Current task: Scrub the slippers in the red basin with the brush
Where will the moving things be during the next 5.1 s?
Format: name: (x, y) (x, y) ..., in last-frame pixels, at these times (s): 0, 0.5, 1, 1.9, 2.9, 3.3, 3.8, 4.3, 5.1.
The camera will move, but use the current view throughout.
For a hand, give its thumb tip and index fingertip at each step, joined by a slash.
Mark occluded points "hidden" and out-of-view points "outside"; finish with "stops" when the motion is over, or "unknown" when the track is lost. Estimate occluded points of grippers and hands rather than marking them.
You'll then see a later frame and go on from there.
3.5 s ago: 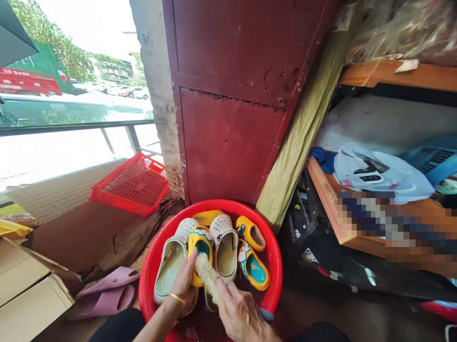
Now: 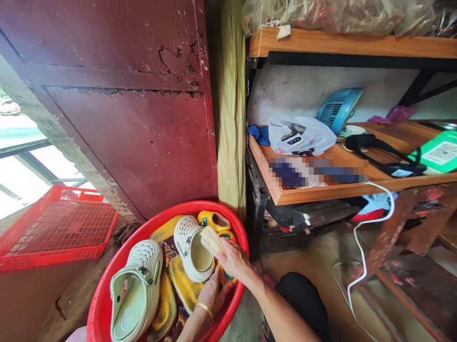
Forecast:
scrub brush with blue handle: (214, 244) (206, 255) (209, 252) (189, 234) (186, 254) (180, 258) (200, 238) (198, 243) (203, 256)
white perforated clog: (193, 248) (193, 248) (196, 254) (169, 235) (162, 236) stops
yellow sandal with blue insole: (186, 283) (186, 283) (182, 298) (171, 296) (165, 295) (168, 292) (177, 283) (174, 281) (169, 278)
left hand: (228, 285)/(226, 271) (190, 306)/(182, 307) (180, 289)/(184, 294) (163, 297)/(167, 290) (156, 301)/(159, 295) (158, 300)/(161, 287) (175, 311)/(168, 294) unknown
right hand: (218, 256)/(216, 240) (216, 266)/(211, 253) (218, 263)/(214, 250) (194, 236)/(190, 227) (200, 276)/(192, 260) (197, 272)/(191, 255) (208, 256)/(203, 240) (208, 260)/(203, 244) (214, 266)/(212, 250)

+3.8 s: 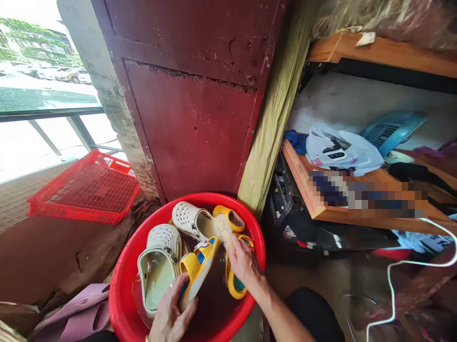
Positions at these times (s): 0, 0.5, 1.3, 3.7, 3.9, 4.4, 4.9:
scrub brush with blue handle: (225, 231) (222, 235) (224, 249) (227, 229) (213, 243) (193, 257) (202, 249)
yellow sandal with blue insole: (199, 269) (195, 266) (190, 261) (205, 270) (203, 274) (195, 279) (192, 284)
right hand: (231, 251)/(228, 234) (229, 255)/(226, 238) (234, 262)/(233, 245) (226, 252)/(224, 243) (214, 266)/(213, 251) (209, 278)/(204, 257) (220, 267)/(217, 246)

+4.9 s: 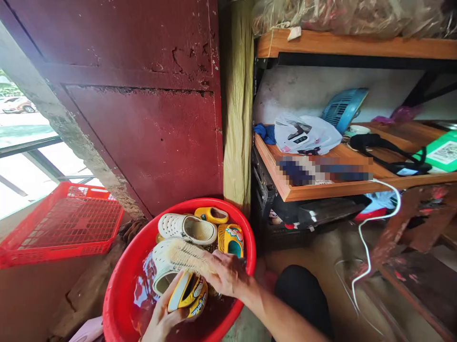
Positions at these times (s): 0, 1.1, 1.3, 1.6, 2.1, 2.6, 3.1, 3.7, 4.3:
scrub brush with blue handle: (187, 256) (228, 216) (228, 218) (233, 216) (240, 212) (211, 248) (220, 264) (187, 258) (202, 237)
white perforated clog: (166, 268) (166, 268) (166, 268) (166, 268) (166, 268) (166, 268) (153, 286) (170, 271) (171, 283)
yellow sandal with blue insole: (189, 292) (211, 259) (206, 262) (208, 254) (228, 225) (220, 230) stops
left hand: (187, 310)/(187, 277) (211, 261)/(204, 260) (206, 271)/(200, 270) (210, 258)/(202, 263) (221, 220)/(220, 223) (169, 287)/(168, 290) (154, 271)/(154, 268) (168, 257)/(180, 251) (198, 273)/(202, 264)
right hand: (208, 268)/(202, 250) (232, 229)/(232, 220) (230, 229)/(230, 222) (236, 228)/(236, 221) (243, 223)/(241, 216) (221, 257)/(217, 239) (226, 269)/(215, 262) (206, 273)/(196, 256) (219, 253)/(209, 241)

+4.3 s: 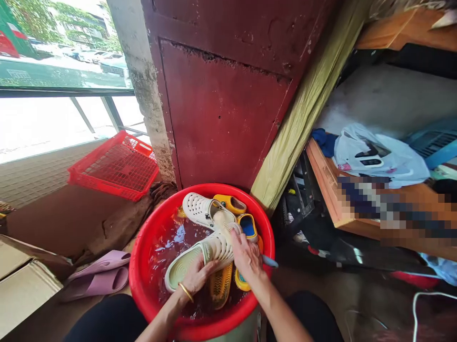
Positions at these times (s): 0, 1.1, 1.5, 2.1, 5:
scrub brush with blue handle: (227, 226) (239, 228) (250, 227) (245, 234) (212, 246)
white perforated clog: (200, 261) (202, 252) (200, 248) (194, 248) hidden
left hand: (219, 261)/(221, 252) (213, 281)/(218, 265) (214, 264)/(213, 253) (195, 244)/(197, 244) unknown
right hand: (239, 249)/(232, 233) (249, 248)/(243, 233) (253, 244)/(251, 231) (252, 253)/(248, 237) (215, 272)/(213, 248)

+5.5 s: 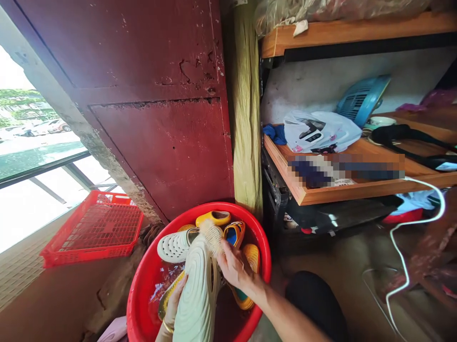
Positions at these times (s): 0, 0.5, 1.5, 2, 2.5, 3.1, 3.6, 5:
scrub brush with blue handle: (214, 237) (203, 260) (200, 296) (217, 260) (220, 298) (206, 281) (213, 272) (208, 255)
white perforated clog: hidden (182, 278) (194, 275) (199, 269) (199, 271) (198, 270) hidden (201, 272)
right hand: (215, 260)/(213, 244) (214, 282)/(209, 263) (218, 306)/(211, 294) (230, 275)/(223, 269) (229, 297)/(230, 296) (219, 272)/(219, 281) (225, 271)/(226, 281) (220, 265)/(216, 260)

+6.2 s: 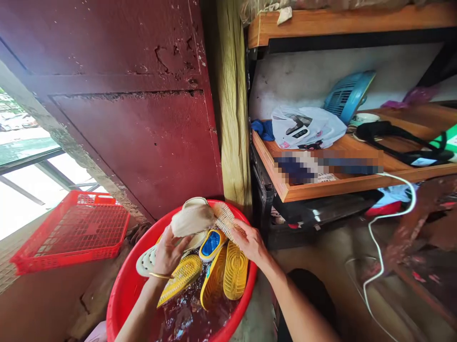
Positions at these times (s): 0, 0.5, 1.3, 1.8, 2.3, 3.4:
scrub brush with blue handle: (226, 221) (209, 242) (201, 257) (195, 262) (184, 285) (182, 277)
white perforated clog: (193, 220) (207, 244) stops
yellow sandal with blue insole: (179, 279) (169, 285) (180, 292) (198, 302) (202, 282) (189, 296)
left hand: (191, 235)/(185, 219) (188, 283)/(191, 264) (175, 277)/(184, 272) (197, 313)/(203, 290) (199, 305)/(204, 292) (180, 297)/(185, 282)
right hand: (233, 231)/(229, 222) (220, 253)/(215, 245) (210, 273)/(207, 257) (207, 280)/(201, 269) (202, 296)/(193, 283) (197, 284)/(193, 270)

